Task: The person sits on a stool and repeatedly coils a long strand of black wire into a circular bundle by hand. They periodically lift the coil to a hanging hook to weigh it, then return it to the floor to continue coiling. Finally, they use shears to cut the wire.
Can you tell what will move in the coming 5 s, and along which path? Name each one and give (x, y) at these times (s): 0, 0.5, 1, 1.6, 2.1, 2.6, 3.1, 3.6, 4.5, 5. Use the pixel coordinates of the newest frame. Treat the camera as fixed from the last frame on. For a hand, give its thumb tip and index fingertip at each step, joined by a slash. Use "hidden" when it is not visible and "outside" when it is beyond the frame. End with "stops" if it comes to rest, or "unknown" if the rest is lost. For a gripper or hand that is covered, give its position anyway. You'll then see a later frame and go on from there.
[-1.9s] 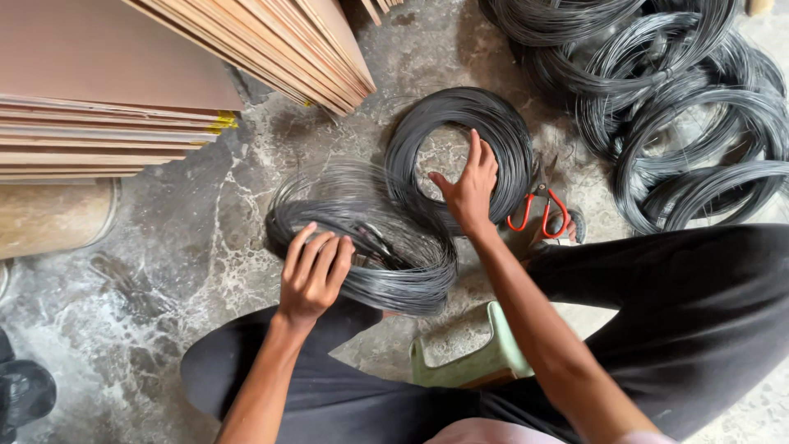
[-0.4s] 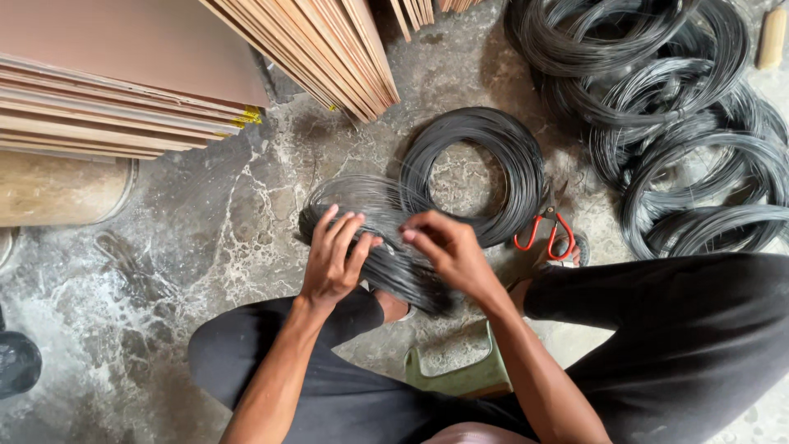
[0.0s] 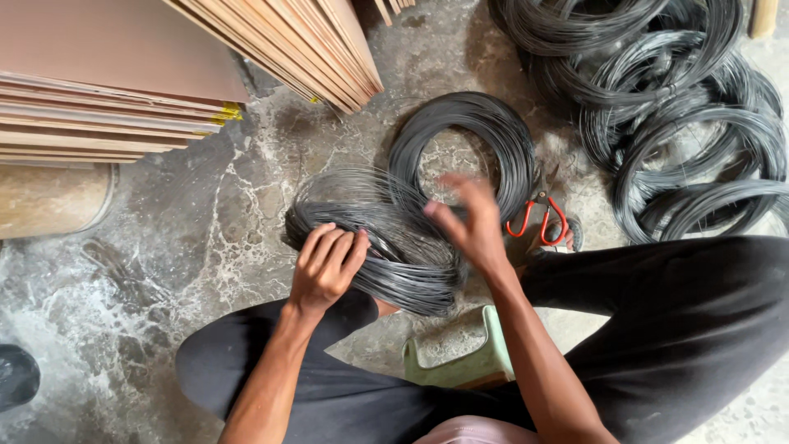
small coil of black wire: (374, 244) (376, 211) (373, 206) (367, 230) (365, 237) (362, 231) (360, 217) (353, 224) (373, 237) (372, 227)
left hand: (364, 237)/(366, 233) (357, 223)/(361, 224) (359, 222)/(360, 219) (358, 236)/(364, 232) (361, 236)/(363, 225) (356, 235)/(359, 238) (355, 229)/(359, 231) (350, 230)/(356, 231) (371, 237)/(376, 228) (367, 230)/(383, 215)
right hand: (430, 208)/(437, 194) (490, 158)/(497, 156) (493, 149)/(496, 147) (436, 182)/(435, 182) (378, 257)/(369, 254) (485, 152)/(526, 113) (459, 132)/(465, 107) (481, 127)/(485, 132) (393, 252)/(397, 220) (404, 223)/(397, 217)

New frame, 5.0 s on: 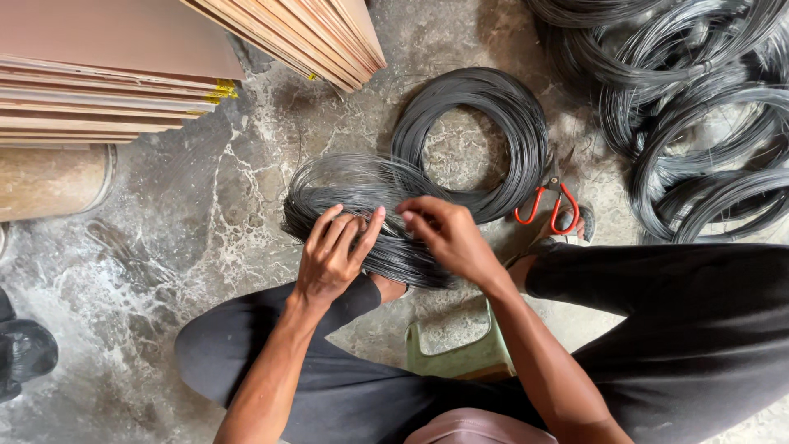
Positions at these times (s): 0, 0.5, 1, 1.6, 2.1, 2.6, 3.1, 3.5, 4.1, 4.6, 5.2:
small coil of black wire: (370, 222) (385, 228) (382, 222) (391, 220) (388, 228) (400, 223) (380, 204) (378, 202) (378, 234) (389, 228) (380, 195)
left hand: (363, 227)/(381, 211) (378, 230)/(372, 230) (374, 226)/(371, 229) (395, 254)/(399, 220) (385, 244)/(392, 236) (385, 241)/(401, 221) (380, 223)/(383, 223) (371, 222)/(377, 221) (375, 240)/(380, 233) (372, 238)/(378, 226) (374, 220)/(380, 213)
right hand: (404, 217)/(397, 210) (445, 187)/(484, 128) (386, 240)/(372, 229) (384, 299)/(397, 236) (404, 266)/(411, 256) (386, 275)/(393, 258) (470, 138)/(500, 101) (495, 125)/(501, 124) (393, 232)/(393, 222) (436, 188)/(451, 168) (491, 133)/(495, 124)

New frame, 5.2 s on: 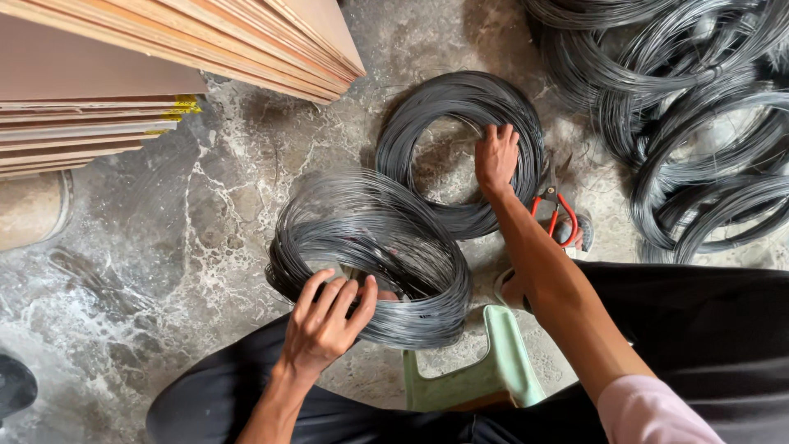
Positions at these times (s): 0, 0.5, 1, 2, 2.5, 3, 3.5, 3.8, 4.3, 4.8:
small coil of black wire: (370, 259) (367, 268) (370, 282) (363, 264) (356, 267) (352, 319) (375, 312) (361, 291) (364, 263) (363, 284)
left hand: (365, 290)/(372, 281) (364, 292)/(371, 289) (363, 304)/(376, 289) (368, 293)/(367, 286) (360, 297)/(362, 291) (360, 340)/(380, 324) (368, 334)/(369, 316) (364, 318)/(366, 310) (357, 295)/(363, 288) (357, 302)/(375, 293)
right hand: (484, 142)/(489, 132) (494, 138)/(500, 134) (392, 281)/(397, 268) (466, 135)/(473, 117) (461, 156)/(466, 159) (386, 318)/(381, 306) (434, 245)/(454, 222) (461, 171)/(489, 128) (487, 137)/(493, 133) (420, 254)/(419, 240)

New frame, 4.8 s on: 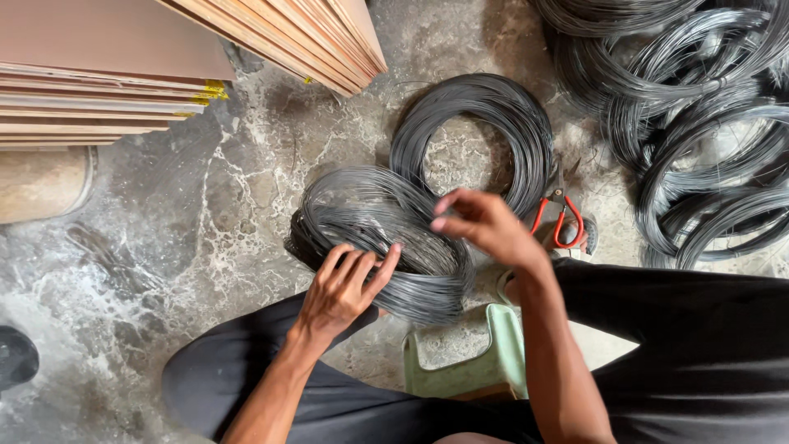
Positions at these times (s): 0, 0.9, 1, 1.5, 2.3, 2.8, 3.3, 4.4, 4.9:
small coil of black wire: (382, 244) (382, 246) (382, 250) (379, 280) (354, 238) (374, 189) (328, 221) (320, 209) (316, 209)
left hand: (376, 262)/(393, 253) (390, 279)/(380, 266) (394, 289)/(381, 269) (369, 288)/(373, 283) (308, 232)/(323, 215) (315, 184)/(314, 183) (272, 241)/(271, 236) (281, 220)/(282, 213) (271, 249)/(281, 225)
right hand: (436, 224)/(436, 212) (482, 166)/(482, 171) (476, 178)/(473, 180) (390, 307)/(376, 292) (329, 296)/(338, 258) (316, 242)/(331, 226) (269, 290)/(292, 261) (482, 287)/(487, 297) (542, 215)/(570, 210)

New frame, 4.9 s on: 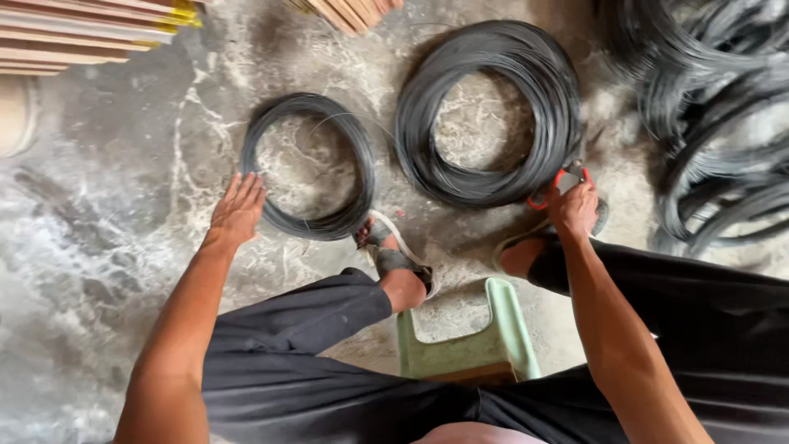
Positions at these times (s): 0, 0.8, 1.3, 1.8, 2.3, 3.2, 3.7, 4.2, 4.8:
red-handled shears: (571, 175) (603, 190) (622, 237) (389, 148) (402, 178) (387, 170) (387, 170) (412, 196) (540, 190)
left hand: (256, 213)/(267, 186) (371, 154)/(368, 143) (451, 148)/(448, 132) (370, 165)/(370, 132) (363, 124)/(361, 123) (361, 154)/(363, 147) (359, 154)/(361, 145) (305, 110)/(312, 101) (292, 127)/(281, 115)
right hand: (552, 187)/(582, 184) (586, 201)/(597, 211) (608, 251)/(595, 248) (398, 132)/(375, 159) (401, 162)/(389, 191) (372, 173)/(378, 197) (374, 172)/(386, 198) (406, 207)/(410, 218) (530, 199)/(525, 213)

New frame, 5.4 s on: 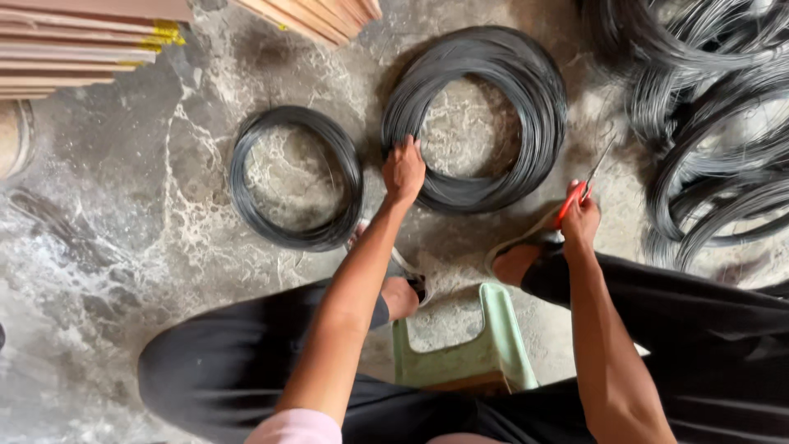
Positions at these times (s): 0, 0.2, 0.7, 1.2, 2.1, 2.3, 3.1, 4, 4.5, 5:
red-handled shears: (584, 187) (588, 189) (574, 185) (553, 155) (560, 126) (556, 122) (575, 124) (579, 123) (580, 128) (596, 121)
left hand: (418, 145)/(411, 151) (407, 127)/(404, 127) (391, 116)/(388, 120) (433, 100)/(437, 92) (472, 94)/(482, 83) (468, 91)/(476, 85) (394, 136)/(393, 136) (388, 141)/(385, 135) (424, 156)/(416, 161) (406, 108)/(411, 106)
right hand: (570, 182)/(566, 209) (570, 184)/(577, 202) (551, 187)/(573, 201) (529, 166)/(550, 170) (543, 140)/(563, 133) (545, 134)/(554, 136) (550, 150)/(564, 147) (549, 140)/(568, 137) (554, 147)/(571, 146) (555, 150)/(573, 147)

